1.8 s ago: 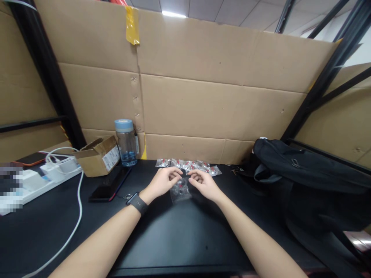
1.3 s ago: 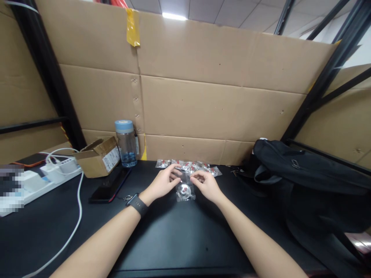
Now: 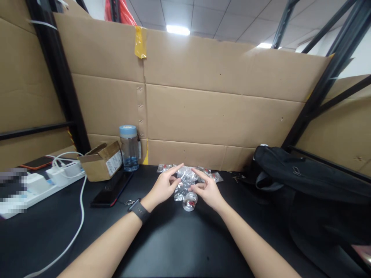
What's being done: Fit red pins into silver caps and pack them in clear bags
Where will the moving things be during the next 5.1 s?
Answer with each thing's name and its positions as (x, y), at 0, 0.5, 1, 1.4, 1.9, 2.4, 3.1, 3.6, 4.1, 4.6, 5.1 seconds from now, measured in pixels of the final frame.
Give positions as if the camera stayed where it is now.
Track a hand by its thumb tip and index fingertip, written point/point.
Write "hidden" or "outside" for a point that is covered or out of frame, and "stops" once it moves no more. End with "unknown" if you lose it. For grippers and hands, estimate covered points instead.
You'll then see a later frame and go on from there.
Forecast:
clear plastic bag: (185, 184) (189, 174) (147, 165) stops
clear plastic bag: (164, 168) (164, 168) (164, 168) (164, 168) (164, 168) (164, 168) (171, 179) (185, 185) (184, 192) (182, 192) (187, 183)
silver cap with red pin: (190, 202) (190, 202) (190, 202) (189, 203) (188, 203) (188, 202) (191, 208) (185, 215) stops
silver cap with red pin: (166, 169) (166, 169) (166, 169) (166, 169) (166, 169) (167, 173) (170, 179) (182, 186) (183, 192) (184, 190) (180, 201)
left hand: (181, 179)/(183, 164) (186, 189)/(196, 187) (149, 173)/(152, 170) (156, 177)/(163, 167) (170, 185)/(174, 182) (165, 179)/(166, 167) (166, 182)/(173, 177) (179, 184)/(183, 185) (182, 190)/(184, 189) (184, 180)/(186, 176) (186, 183)/(186, 182)
right hand: (192, 186)/(193, 169) (193, 184)/(197, 167) (197, 189)/(191, 181) (193, 211)/(183, 199) (195, 211)/(182, 201) (192, 202)/(186, 192) (195, 215)/(186, 206) (190, 191)/(189, 187) (188, 195)/(186, 190) (191, 185)/(190, 187) (195, 179)/(197, 177)

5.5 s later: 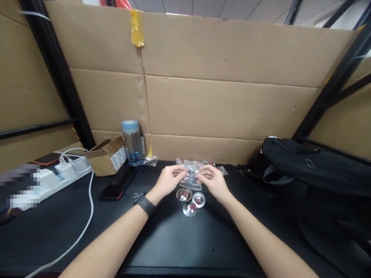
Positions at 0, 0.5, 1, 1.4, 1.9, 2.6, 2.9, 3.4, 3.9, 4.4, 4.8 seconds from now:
clear plastic bag: (191, 176) (194, 174) (176, 158) (151, 160) stops
clear plastic bag: hidden hidden hidden hidden (208, 172) (192, 173) (192, 175) (193, 180) (191, 174) stops
silver cap with red pin: hidden hidden hidden hidden (208, 172) (195, 174) (193, 175) (194, 176) (190, 182) stops
left hand: (188, 173)/(188, 173) (188, 176)/(187, 170) (173, 168)/(179, 166) (144, 167)/(152, 161) (151, 170)/(154, 164) (176, 175)/(181, 168) (185, 182)/(192, 175) (188, 177)/(186, 179) (188, 174)/(189, 175) (188, 172)/(186, 169) (189, 173)/(188, 172)
right hand: (197, 175)/(200, 172) (199, 172)/(200, 175) (200, 171)/(199, 170) (201, 171)/(200, 170) (208, 174)/(204, 169) (196, 178)/(194, 172) (198, 173)/(194, 174) (199, 170)/(195, 170) (196, 172)/(195, 163) (195, 172)/(195, 169) (195, 174)/(196, 170)

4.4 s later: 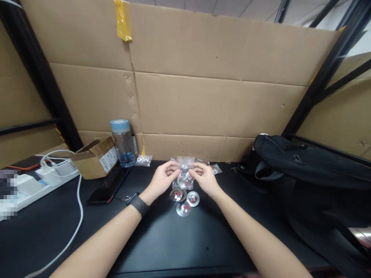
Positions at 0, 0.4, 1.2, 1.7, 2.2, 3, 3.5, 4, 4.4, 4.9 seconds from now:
clear plastic bag: (184, 175) (185, 175) (185, 177) (187, 174) (187, 176) (181, 163) (145, 159) stops
left hand: (182, 171)/(180, 168) (182, 172)/(181, 171) (184, 178)/(183, 170) (182, 175)/(184, 166) (182, 175)/(186, 173) (175, 171)/(177, 174) (138, 161)/(145, 158) (143, 170)/(146, 167) (142, 168)/(147, 165) (148, 171)/(149, 158)
right hand: (189, 171)/(189, 168) (189, 173)/(190, 169) (187, 174)/(188, 174) (192, 172)/(195, 158) (197, 174)/(188, 171) (192, 173)/(188, 170) (192, 175)/(189, 172) (195, 175)/(190, 174) (192, 170)/(187, 163) (186, 162)/(183, 162)

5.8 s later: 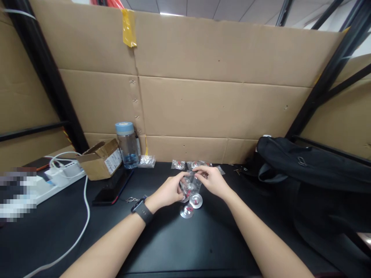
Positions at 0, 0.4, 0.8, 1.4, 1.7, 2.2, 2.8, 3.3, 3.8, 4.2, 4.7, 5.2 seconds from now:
clear plastic bag: (190, 184) (192, 178) (189, 178) (190, 177) (190, 174) (190, 166) (159, 152) (148, 160) (147, 160) (150, 160) (146, 161) (146, 161)
clear plastic bag: (179, 165) (179, 165) (179, 165) (179, 165) (179, 165) (179, 165) (179, 165) (179, 165) (179, 165) (177, 165) (176, 167) (189, 179)
silver cap with red pin: (189, 184) (190, 187) (194, 195) stops
silver cap with red pin: (179, 165) (179, 165) (179, 165) (179, 165) (179, 165) (179, 165) (179, 165) (179, 165) (179, 165) (178, 165) (178, 167) (190, 174)
left hand: (181, 196)/(191, 177) (188, 180)/(190, 180) (187, 175)/(186, 174) (185, 181)/(188, 166) (181, 178)/(187, 163) (183, 176)/(187, 174) (157, 162)/(160, 161) (147, 170)/(150, 167) (153, 166)/(151, 169) (154, 165)/(154, 159) (168, 171)/(171, 168) (185, 177)/(185, 173)
right hand: (197, 175)/(192, 172) (198, 168)/(196, 163) (192, 174)/(191, 170) (196, 172)/(196, 171) (196, 173)/(196, 156) (194, 172)/(190, 173) (195, 169)/(188, 170) (196, 169)/(190, 171) (190, 174)/(186, 172) (180, 169)/(178, 163) (181, 164)/(178, 163) (192, 171)/(189, 170)

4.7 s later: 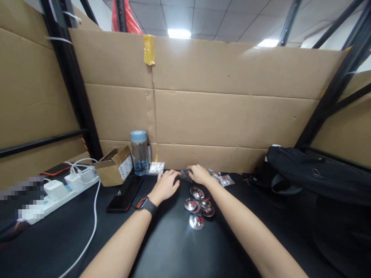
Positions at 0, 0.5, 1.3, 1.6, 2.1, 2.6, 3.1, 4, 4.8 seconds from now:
clear plastic bag: (186, 175) (202, 189) (201, 185) (199, 187) (200, 190) (202, 184) (199, 175) (157, 169) (161, 166)
silver cap with red pin: (187, 175) (202, 184) (200, 193) (199, 196) (200, 196) (200, 194) (200, 199) stops
left hand: (178, 180)/(182, 177) (197, 187)/(196, 183) (195, 183)/(194, 182) (196, 184)/(193, 179) (194, 184)/(198, 181) (195, 181)/(196, 175) (201, 194)/(203, 188) (164, 178)/(160, 178) (167, 176)/(171, 167)
right hand: (191, 173)/(188, 171) (204, 181)/(200, 180) (205, 181)/(204, 172) (203, 184)/(205, 170) (205, 183)/(202, 177) (207, 183)/(207, 166) (203, 183)/(205, 171) (214, 174)/(213, 179) (203, 180)/(197, 178)

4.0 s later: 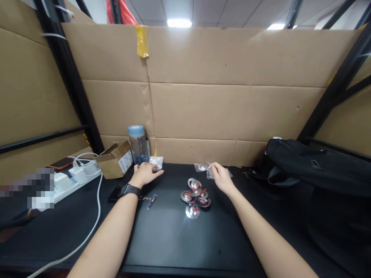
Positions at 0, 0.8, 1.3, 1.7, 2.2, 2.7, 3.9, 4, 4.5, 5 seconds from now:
clear plastic bag: (201, 167) (196, 169) (194, 169) (193, 178) (193, 172) (192, 169) (192, 166) (189, 165) (157, 160) (158, 161)
silver cap with red pin: (202, 167) (196, 169) (195, 169) (196, 172) (195, 183) stops
left hand: (162, 171)/(159, 171) (165, 168)/(169, 160) (186, 182)/(190, 175) (186, 171)/(186, 169) (189, 173)/(190, 173) (188, 171)/(180, 170) (187, 178)/(193, 179) (181, 174)/(187, 175) (159, 164)/(157, 169) (161, 164)/(159, 166)
right hand: (211, 165)/(210, 171) (201, 173)/(195, 171) (198, 170)/(196, 170) (199, 166)/(197, 170) (199, 171)/(198, 162) (201, 169)/(206, 164) (198, 169)/(193, 165) (200, 167)/(196, 161) (215, 162)/(212, 160) (215, 181)/(211, 172)

